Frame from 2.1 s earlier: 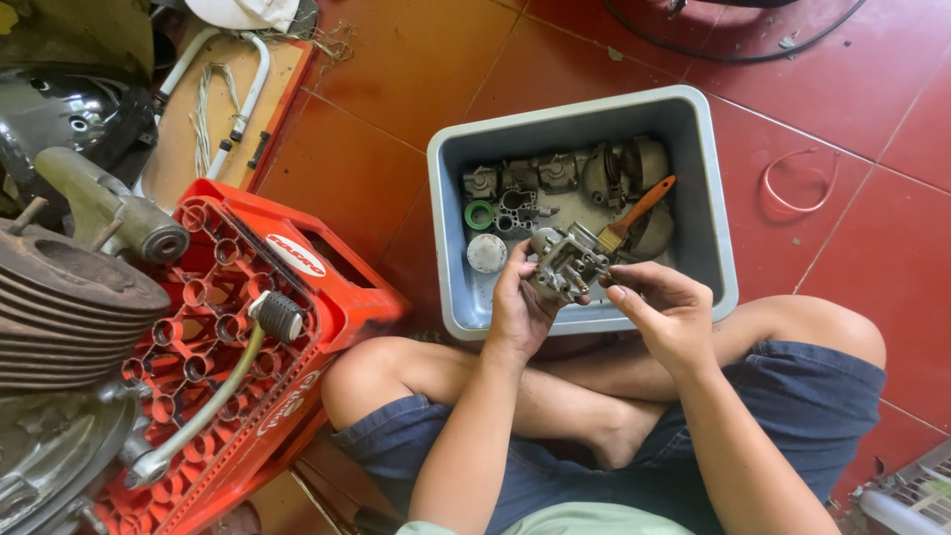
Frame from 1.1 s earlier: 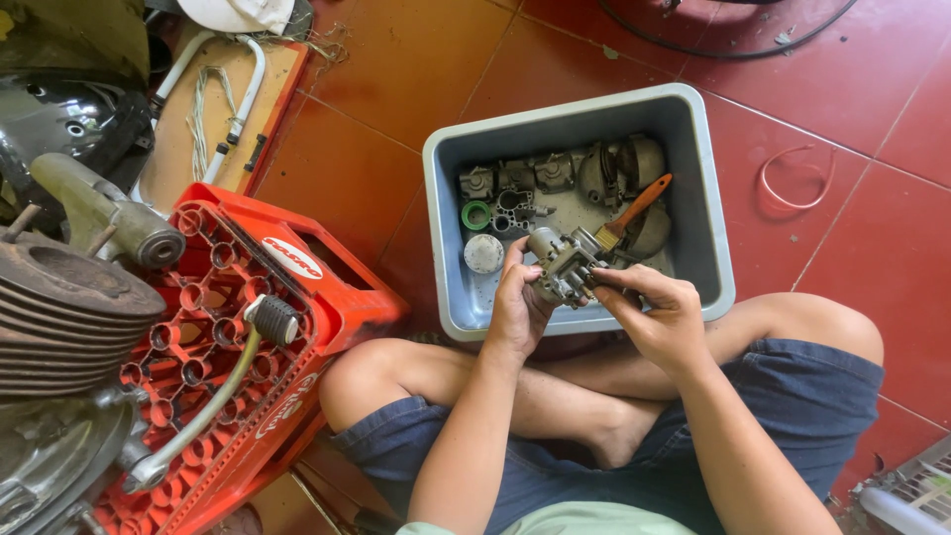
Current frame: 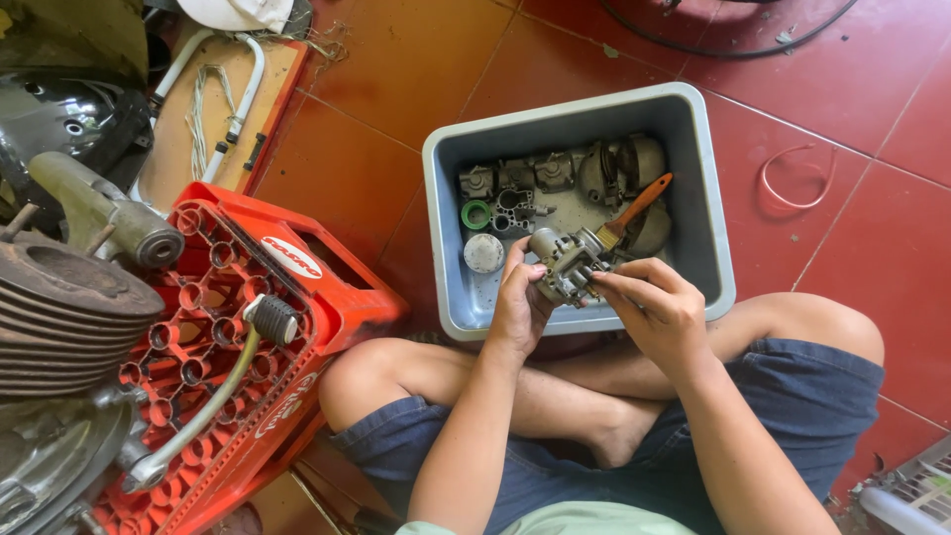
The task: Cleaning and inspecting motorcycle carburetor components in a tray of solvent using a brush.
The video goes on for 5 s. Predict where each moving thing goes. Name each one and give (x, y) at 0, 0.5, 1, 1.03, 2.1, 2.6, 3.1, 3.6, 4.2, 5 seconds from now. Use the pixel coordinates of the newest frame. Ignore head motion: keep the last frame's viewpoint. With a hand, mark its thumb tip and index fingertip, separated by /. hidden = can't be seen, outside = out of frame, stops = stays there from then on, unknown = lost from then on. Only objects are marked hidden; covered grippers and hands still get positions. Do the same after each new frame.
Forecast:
gray metal carburetor body: (566, 265) (566, 265) (569, 266) (569, 266) (574, 275) (573, 274) (573, 273) (574, 275) (575, 275) (536, 270)
left hand: (542, 265)/(540, 233) (543, 261)/(540, 236) (543, 258)/(547, 240) (543, 258)/(546, 240) (540, 240)/(576, 270) (541, 237)/(571, 268) (541, 238)/(571, 265) (542, 238)/(573, 269) (544, 238)/(576, 269) (496, 233)/(540, 252)
right hand: (603, 280)/(597, 279) (607, 275)/(600, 272) (606, 274)/(599, 271) (606, 273)/(599, 271) (593, 277)/(589, 269) (591, 275)/(592, 264) (590, 274)/(590, 261) (594, 275)/(594, 269) (595, 279)/(592, 269) (675, 274)/(712, 208)

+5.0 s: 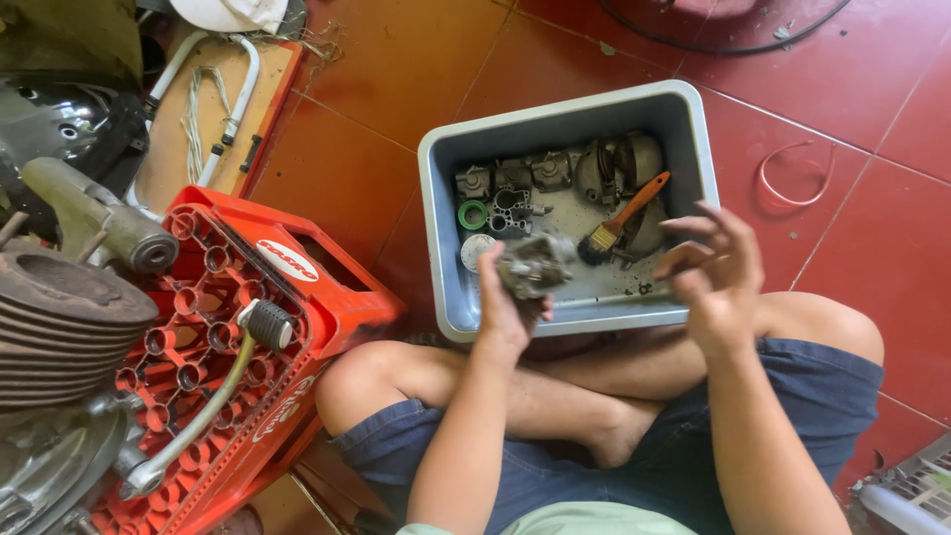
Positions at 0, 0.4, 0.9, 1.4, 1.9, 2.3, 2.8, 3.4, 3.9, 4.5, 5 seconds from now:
gray metal carburetor body: (533, 267) (505, 252) (520, 249) (524, 256) (520, 251) (513, 249) (482, 253) (546, 245) (557, 255) stops
orange-handled brush: (627, 213) (627, 213) (627, 213) (602, 209) (586, 209) stops
dark rounded metal carburetor part: (642, 232) (642, 232) (638, 217) (618, 233) (608, 243) (607, 248) (599, 243) (601, 229) stops
left hand: (493, 231)/(538, 249) (463, 230)/(506, 237) (480, 236)/(508, 227) (484, 241)/(511, 234) (478, 234)/(507, 232) (469, 236)/(510, 237) (438, 256)/(468, 245) (510, 225)/(533, 228) (521, 225)/(551, 235) (525, 222)/(557, 235) (529, 222)/(558, 238)
right hand: (673, 271)/(710, 204) (701, 206)/(679, 196) (629, 241)/(640, 212) (595, 273)/(596, 232) (617, 269)/(613, 254) (625, 268)/(622, 242) (610, 255)/(610, 239) (585, 244)/(586, 221) (573, 250)/(567, 246) (575, 251)/(568, 244) (576, 254)/(574, 255)

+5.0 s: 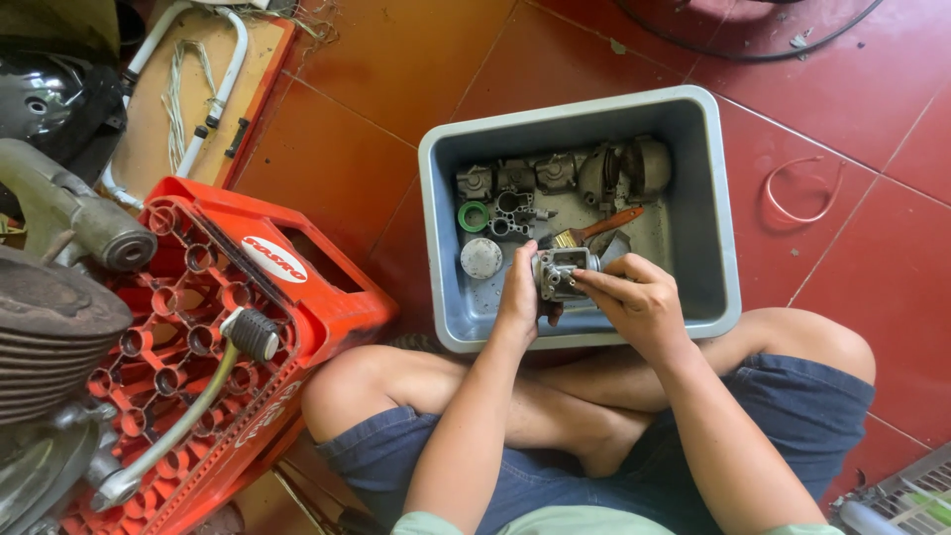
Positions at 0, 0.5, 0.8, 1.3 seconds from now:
gray metal carburetor body: (563, 273) (528, 282) (504, 285) (520, 275)
left hand: (531, 239)/(560, 256) (476, 253)/(518, 252) (454, 265)/(489, 268) (467, 262)/(501, 263)
right hand: (582, 278)/(581, 279) (577, 304)/(574, 285) (559, 341)/(554, 320) (548, 325)/(541, 318)

